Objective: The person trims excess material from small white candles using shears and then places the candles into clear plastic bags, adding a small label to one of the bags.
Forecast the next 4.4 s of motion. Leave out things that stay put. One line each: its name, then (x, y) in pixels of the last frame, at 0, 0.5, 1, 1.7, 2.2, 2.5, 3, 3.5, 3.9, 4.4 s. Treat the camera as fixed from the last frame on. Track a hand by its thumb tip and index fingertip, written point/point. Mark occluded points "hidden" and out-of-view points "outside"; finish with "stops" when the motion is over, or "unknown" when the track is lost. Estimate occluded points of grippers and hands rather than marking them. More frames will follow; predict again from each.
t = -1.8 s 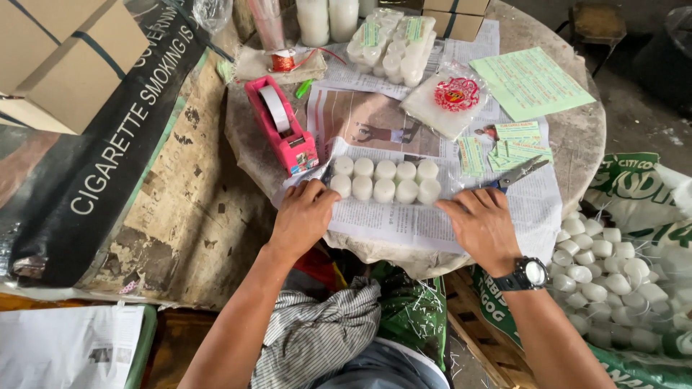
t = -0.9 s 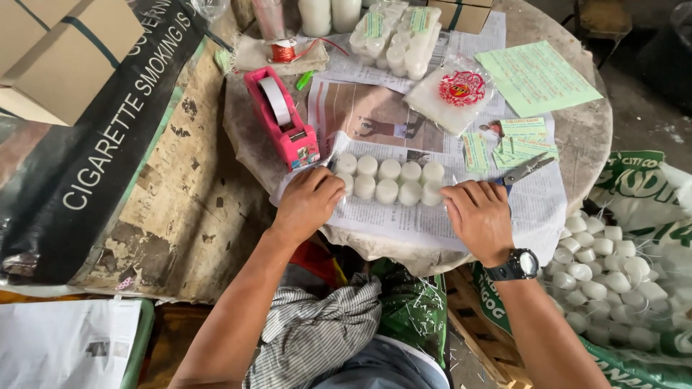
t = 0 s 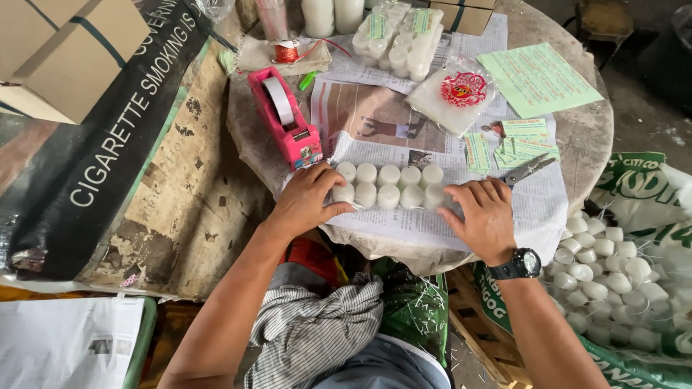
left hand: (348, 204)/(339, 188) (348, 207)/(339, 191) (348, 205)/(340, 192) (345, 205)/(342, 194) (351, 201)/(346, 194) (347, 200)/(341, 202) (343, 196)/(339, 198) (343, 194)/(338, 194) stops
right hand: (441, 203)/(448, 192) (451, 197)/(450, 195) (448, 201)/(448, 199) (440, 209)/(445, 191) (440, 201)/(440, 202) (442, 202)/(440, 199) (443, 201)/(440, 200) (444, 194)/(444, 187) (449, 193)/(438, 169) (449, 191)/(439, 170)

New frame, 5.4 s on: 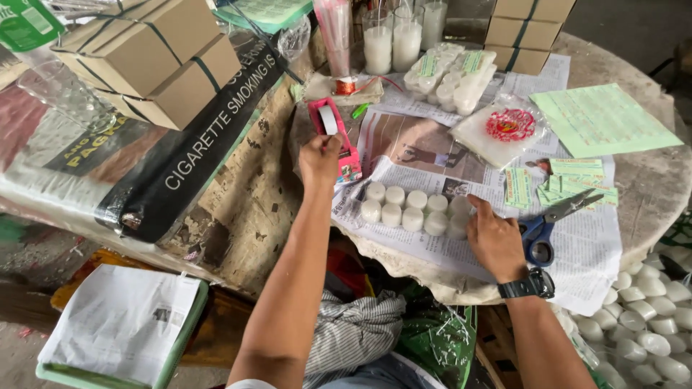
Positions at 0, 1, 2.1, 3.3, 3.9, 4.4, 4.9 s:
left hand: (343, 139)/(341, 143) (472, 222)/(466, 221) (471, 242)/(465, 206) (374, 227)/(373, 214) (374, 211)/(369, 211) (373, 219)/(368, 213) (374, 212)/(370, 210)

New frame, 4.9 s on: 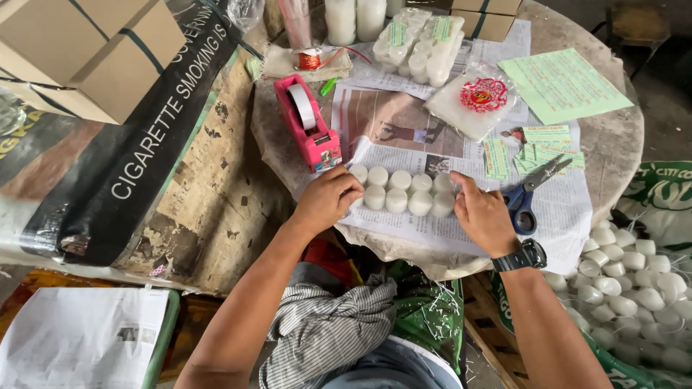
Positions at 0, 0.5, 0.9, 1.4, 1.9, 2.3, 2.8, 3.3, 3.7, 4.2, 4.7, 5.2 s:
left hand: (362, 196)/(357, 194) (359, 199)/(356, 192) (359, 193)/(354, 192) (356, 192)/(351, 189) (355, 189)/(352, 186) (350, 188)/(344, 182) (309, 143)/(296, 145) (321, 124)/(319, 130) (327, 161)/(321, 158) (343, 192)/(339, 187) (358, 193)/(358, 191) (358, 193)/(355, 187)
right hand: (463, 201)/(454, 177) (464, 201)/(455, 177) (458, 193)/(449, 169) (404, 200)/(406, 194) (407, 197)/(391, 185) (398, 207)/(378, 195) (392, 209)/(379, 196) (395, 208)/(381, 197) stops

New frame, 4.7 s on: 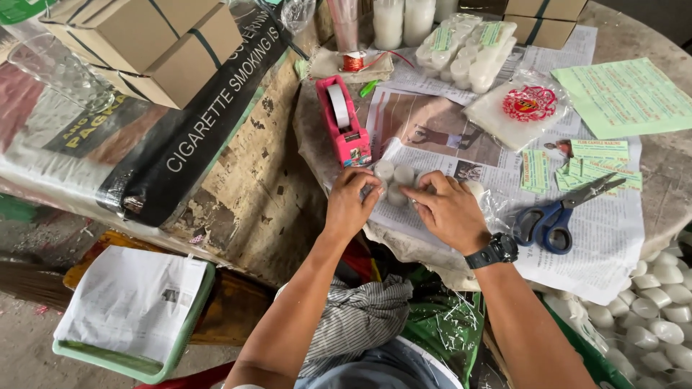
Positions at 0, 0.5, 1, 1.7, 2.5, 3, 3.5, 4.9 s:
left hand: (378, 187)/(378, 185) (379, 188)/(377, 181) (378, 175)/(370, 168) (403, 197)/(387, 166) (356, 132)/(355, 133) (342, 162)/(339, 162) (416, 196)/(416, 196) (418, 201)/(409, 190)
right hand: (417, 205)/(405, 193) (417, 204)/(404, 193) (415, 202)/(403, 191) (418, 204)/(409, 194) (417, 205)/(406, 194) (420, 203)/(405, 191) (437, 198)/(418, 162) (435, 202)/(424, 164)

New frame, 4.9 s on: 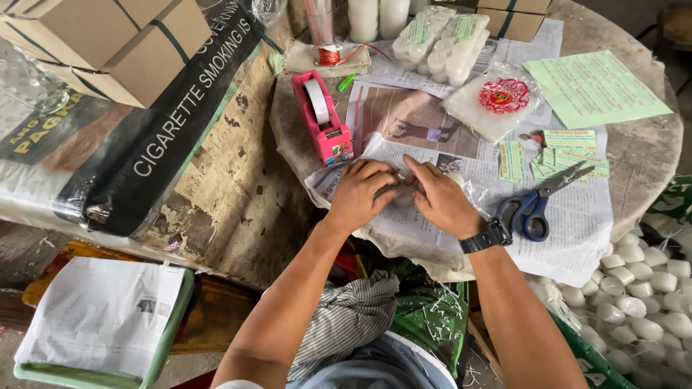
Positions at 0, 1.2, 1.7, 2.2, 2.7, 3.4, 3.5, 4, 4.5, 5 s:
clear plastic bag of ten small white candles: (405, 186) (400, 185) (406, 181) (405, 180) (413, 195) (423, 171) stops
left hand: (399, 194)/(390, 183) (413, 207)/(400, 167) (378, 188)/(373, 161) (369, 224)/(375, 204) (381, 205)/(378, 190) (409, 194)/(414, 175) (412, 196)/(419, 178) (399, 214)/(411, 193) (314, 137)/(308, 133) (398, 206)/(419, 187)
right hand: (416, 195)/(404, 157) (428, 185)/(419, 155) (448, 176)/(439, 155) (443, 204)/(442, 165) (452, 248)/(456, 202) (437, 220)/(445, 189) (435, 221)/(443, 189) (433, 228)/(438, 199) (408, 229)/(413, 200) (423, 227)/(431, 197)

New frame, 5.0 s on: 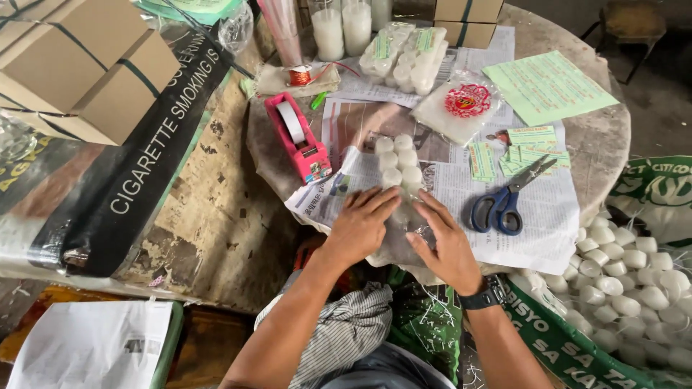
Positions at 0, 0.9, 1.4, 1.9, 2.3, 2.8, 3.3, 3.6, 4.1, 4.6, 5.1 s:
left hand: (382, 216)/(399, 196) (396, 241)/(399, 240) (393, 227)/(388, 224) (403, 225)/(400, 229) (402, 224)/(397, 226) (402, 223)/(399, 222) (403, 222)/(405, 222) (405, 223)/(395, 226) (407, 223)/(397, 223) (405, 229)/(400, 222) (402, 223)/(396, 218)
right hand: (408, 234)/(412, 204) (405, 250)/(402, 223) (409, 225)/(411, 228) (419, 238)/(427, 223) (425, 216)/(430, 210) (416, 218)/(418, 223) (422, 215)/(422, 225) (419, 223)/(416, 214) (413, 225)/(414, 218) (412, 231)/(411, 230) (414, 219)/(415, 224)

